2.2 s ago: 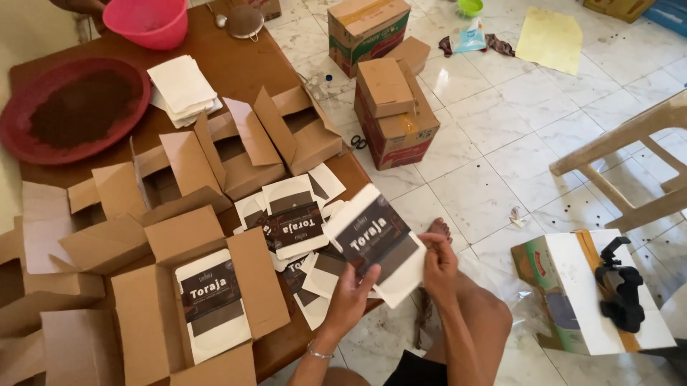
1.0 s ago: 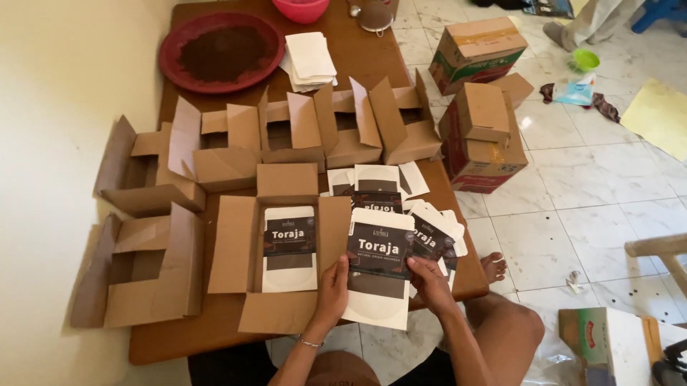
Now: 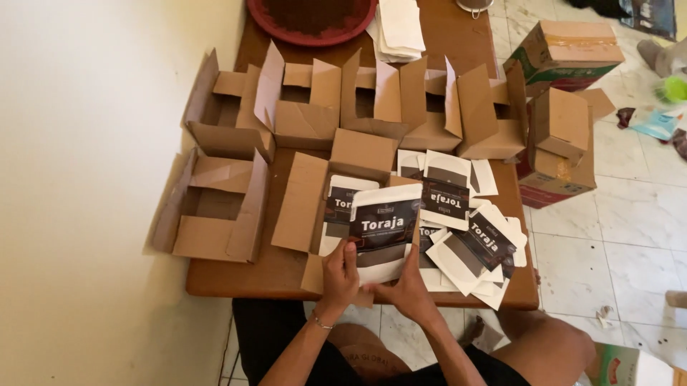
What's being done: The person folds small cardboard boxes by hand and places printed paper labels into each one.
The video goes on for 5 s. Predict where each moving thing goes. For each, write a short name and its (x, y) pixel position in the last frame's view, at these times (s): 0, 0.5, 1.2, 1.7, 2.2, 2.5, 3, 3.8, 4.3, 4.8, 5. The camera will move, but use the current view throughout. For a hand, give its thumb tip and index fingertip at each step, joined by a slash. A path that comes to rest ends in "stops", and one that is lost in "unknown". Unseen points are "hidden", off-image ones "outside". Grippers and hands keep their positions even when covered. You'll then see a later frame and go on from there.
stack of black-and-white Toraja labels: (384, 233) (370, 216) (358, 234) (372, 247) (356, 236) (357, 237) (357, 241) stops
left hand: (351, 248)/(359, 258) (338, 220)/(339, 237) (334, 230)/(337, 228) (341, 233)/(341, 239) (333, 210)/(343, 211) (332, 211)/(340, 213) (330, 211)/(339, 220) (335, 216)/(343, 216) (336, 217)/(339, 209) stops
right hand: (363, 284)/(395, 245) (378, 255)/(392, 217) (367, 237)/(381, 220) (399, 230)/(396, 221) (382, 216)/(377, 220) (384, 222)/(384, 208) (392, 214)/(384, 225) (391, 214)/(387, 222) (384, 216)/(387, 228) (391, 214)/(386, 225) (390, 215)/(387, 229)

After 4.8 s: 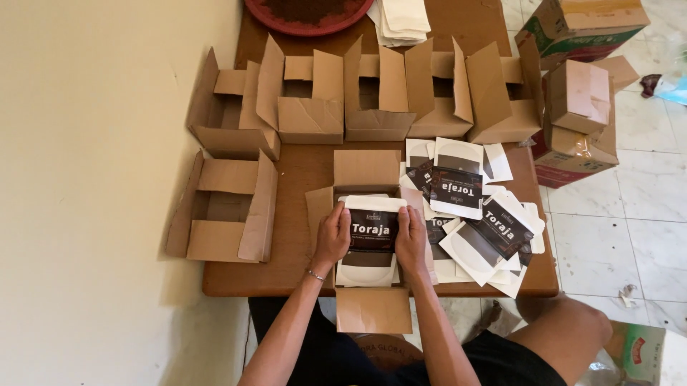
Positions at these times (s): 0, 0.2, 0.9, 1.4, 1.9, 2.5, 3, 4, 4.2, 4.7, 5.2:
left hand: (348, 213)/(349, 203) (346, 213)/(351, 204) (351, 216)/(353, 209) (348, 215)/(353, 209) (349, 215)/(353, 210) (348, 215)/(352, 208) (350, 215)/(355, 206) (354, 215)/(362, 209) (351, 215)/(359, 214) (350, 214)/(357, 209) (349, 214)/(357, 215)
right hand: (402, 208)/(398, 219) (401, 209)/(398, 222) (405, 207)/(397, 219) (402, 205)/(400, 220) (383, 208)/(396, 218) (382, 206)/(393, 222) (396, 204)/(399, 211) (389, 206)/(410, 193) (393, 205)/(408, 190) (381, 206)/(407, 190) (393, 205)/(406, 192)

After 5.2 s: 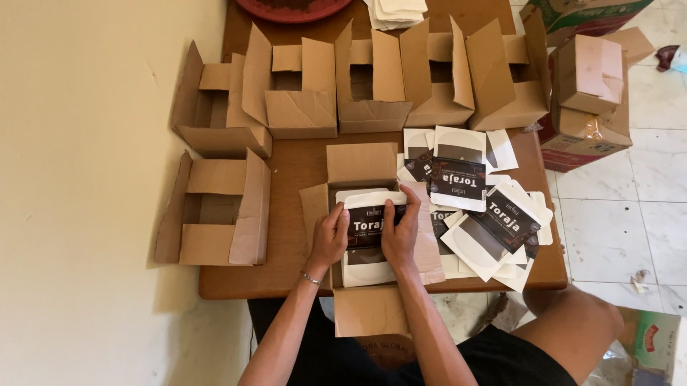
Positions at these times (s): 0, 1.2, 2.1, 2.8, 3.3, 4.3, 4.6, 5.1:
left hand: (344, 212)/(354, 213) (346, 212)/(354, 219) (357, 221)/(356, 206) stops
right hand: (390, 202)/(403, 187) (384, 202)/(402, 186) (371, 203)/(403, 184) (368, 203)/(402, 182) (378, 201)/(401, 182) (368, 203)/(402, 180) (355, 211)/(403, 179) (354, 211)/(404, 178)

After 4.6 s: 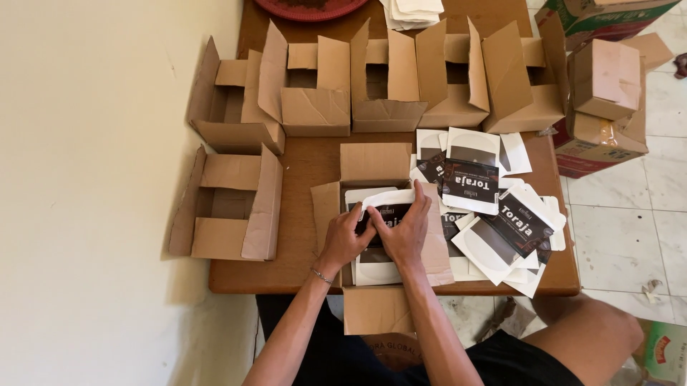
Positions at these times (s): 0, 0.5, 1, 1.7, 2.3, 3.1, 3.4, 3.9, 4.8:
left hand: (372, 221)/(368, 207) (374, 220)/(369, 207) (374, 220)/(370, 211) (367, 212)/(357, 194) (355, 207)/(358, 191) (354, 205)/(358, 193) (358, 203)/(363, 192) (356, 200)/(366, 217) (360, 201)/(365, 217)
right hand: (368, 210)/(417, 179) (366, 211)/(418, 178) (366, 212)/(417, 178) (394, 209)/(415, 181) (400, 212)/(404, 201) stops

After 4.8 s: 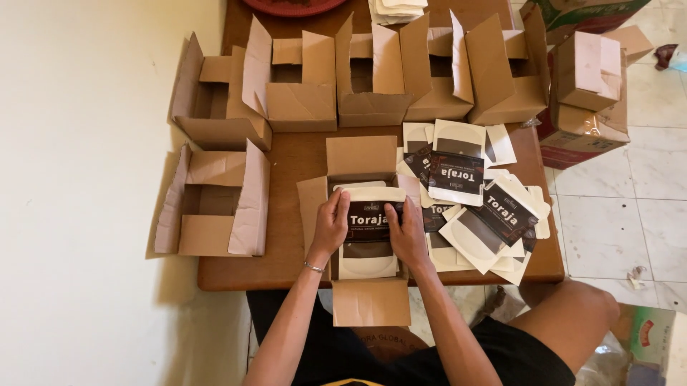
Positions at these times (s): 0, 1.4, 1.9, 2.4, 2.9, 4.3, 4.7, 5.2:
left hand: (345, 195)/(351, 211) (346, 195)/(354, 207) (366, 202)/(348, 188) (360, 200)/(348, 189) (355, 197)/(349, 187) (359, 196)/(344, 184) (362, 197)/(347, 188) (369, 199)/(349, 186)

